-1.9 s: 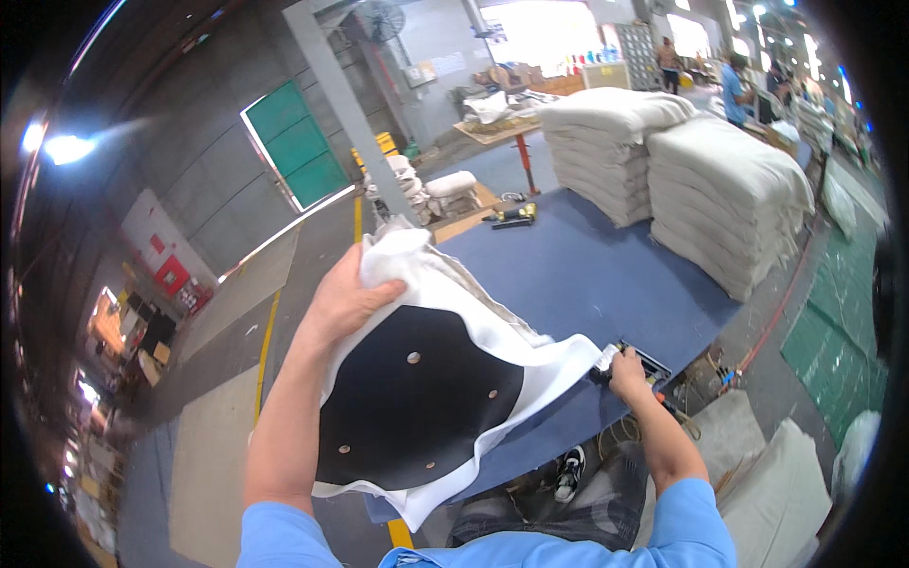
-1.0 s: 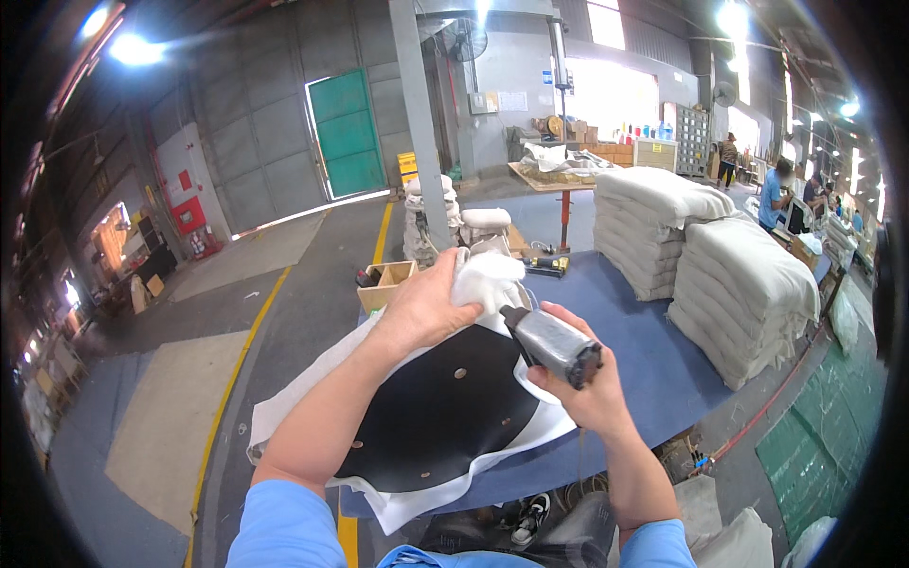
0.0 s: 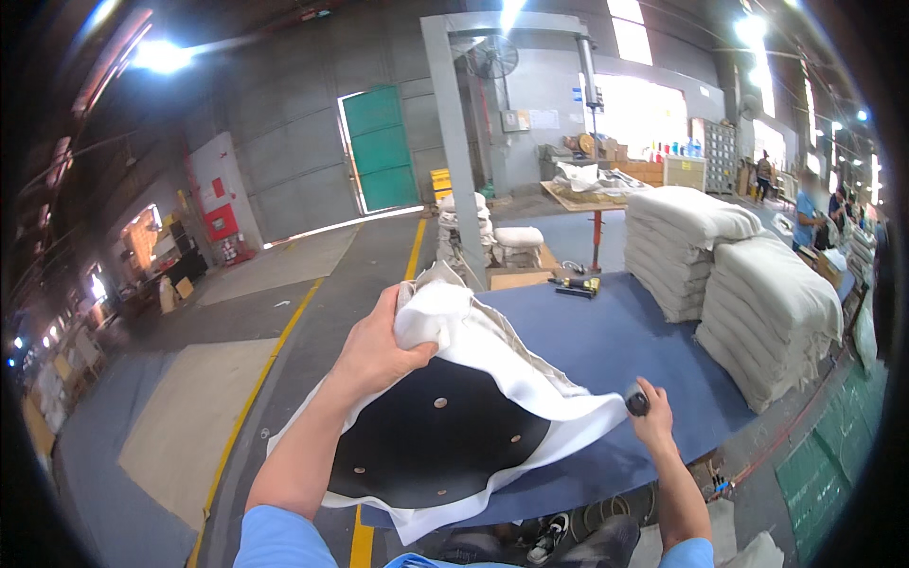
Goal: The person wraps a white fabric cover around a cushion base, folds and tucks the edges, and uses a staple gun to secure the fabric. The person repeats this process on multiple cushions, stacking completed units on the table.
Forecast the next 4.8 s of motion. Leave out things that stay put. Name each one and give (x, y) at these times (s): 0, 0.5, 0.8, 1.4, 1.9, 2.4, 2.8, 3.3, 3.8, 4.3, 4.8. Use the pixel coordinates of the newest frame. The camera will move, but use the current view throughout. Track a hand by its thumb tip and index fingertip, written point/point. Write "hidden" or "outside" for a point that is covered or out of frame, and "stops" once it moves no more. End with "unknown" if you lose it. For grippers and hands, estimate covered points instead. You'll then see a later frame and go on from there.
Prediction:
fabric-covered seat cushion with black base: (438, 409) (476, 418) (497, 427) (479, 418) (451, 412) (464, 399) (463, 395) (471, 398) (480, 401) (475, 394) (472, 397)
silver pneumatic staple gun: (638, 403) (655, 434) stops
left hand: (435, 350)/(408, 289) (492, 386)/(473, 310) (523, 399)/(511, 314) (490, 322)/(492, 315) (447, 257)/(440, 272) (462, 258)/(469, 268) (463, 256)/(470, 264) (473, 253)/(480, 264) (518, 278)/(502, 281) (495, 275)/(496, 270) (470, 302)/(493, 286)
right hand: (631, 413)/(640, 377) (636, 391)/(639, 365) (565, 323)/(553, 289) (509, 321)/(508, 293) (478, 312)/(477, 291) (509, 254)/(495, 258) (480, 269)/(481, 271) (488, 276)/(496, 276) (514, 284)/(511, 282) (510, 281)/(511, 278) (506, 298)/(510, 289)

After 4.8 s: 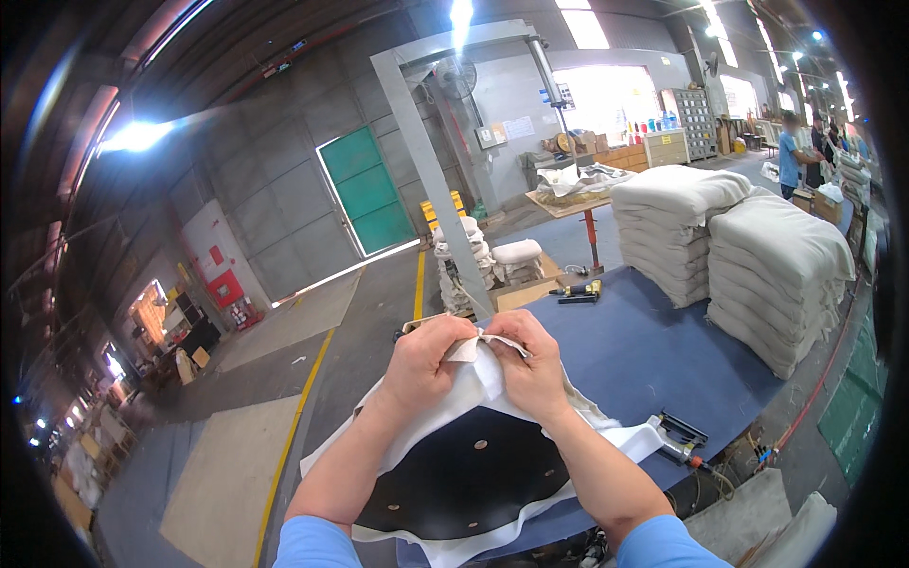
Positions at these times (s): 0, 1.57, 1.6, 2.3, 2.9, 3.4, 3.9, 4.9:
left hand: (454, 352)/(472, 333) (453, 398)/(461, 383) (451, 400)/(458, 385) (458, 385)/(465, 373) (458, 383)/(469, 371) (456, 334)/(457, 335) (465, 325)/(465, 325) (463, 327)/(466, 311)
right hand: (490, 341)/(491, 333) (504, 387)/(489, 367) (507, 387)/(490, 363) (498, 357)/(471, 341) (496, 361)/(480, 346) (490, 334)/(479, 322) (490, 324)/(484, 313) (487, 328)/(480, 321)

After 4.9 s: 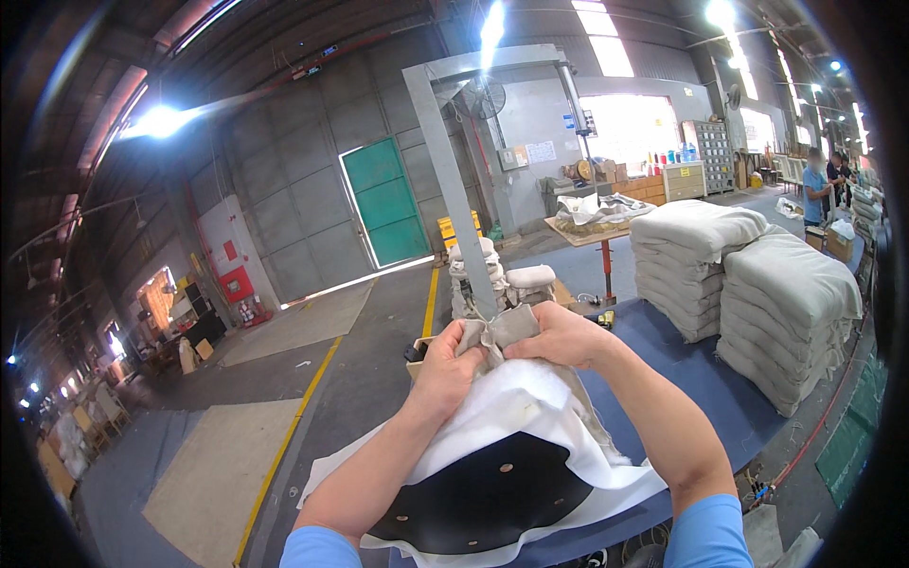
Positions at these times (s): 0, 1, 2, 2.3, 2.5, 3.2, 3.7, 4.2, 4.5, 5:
fabric-covered seat cushion with black base: (491, 461) (494, 462) (503, 460) (506, 459) (508, 460) (521, 478) (510, 495) (507, 490) (500, 479) (498, 473)
left hand: (485, 349)/(489, 333) (494, 355)/(492, 334) (506, 352)/(502, 339) (510, 349)/(510, 342) (514, 349)/(514, 343) (518, 415)/(541, 395) (513, 460)/(525, 446) (504, 455)/(524, 431) (505, 446)/(519, 427) (502, 426)/(503, 411)
right hand: (510, 352)/(502, 344) (510, 346)/(509, 338) (530, 346)/(523, 336) (530, 353)/(528, 341) (530, 349)/(532, 337) (562, 405)/(559, 395) (547, 447)/(549, 436) (537, 444)/(535, 431) (537, 431)/(532, 417) (535, 419)/(519, 404)

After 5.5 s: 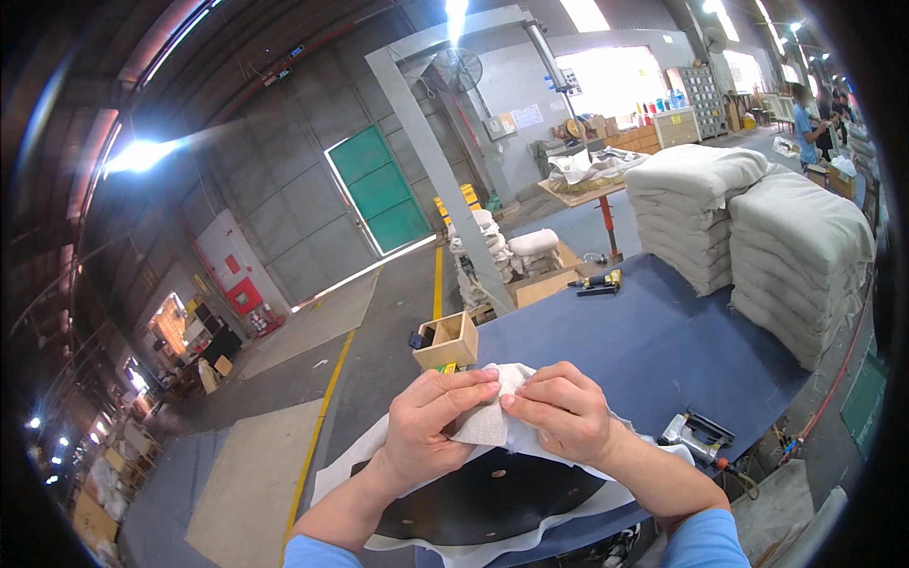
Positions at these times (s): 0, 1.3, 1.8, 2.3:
left hand: (497, 423)/(496, 388) (482, 416)/(486, 371) (501, 420)/(492, 376) (497, 423)/(493, 382)
right hand: (521, 410)/(506, 402) (515, 391)/(513, 383) (509, 401)/(511, 387) (511, 399)/(509, 389)

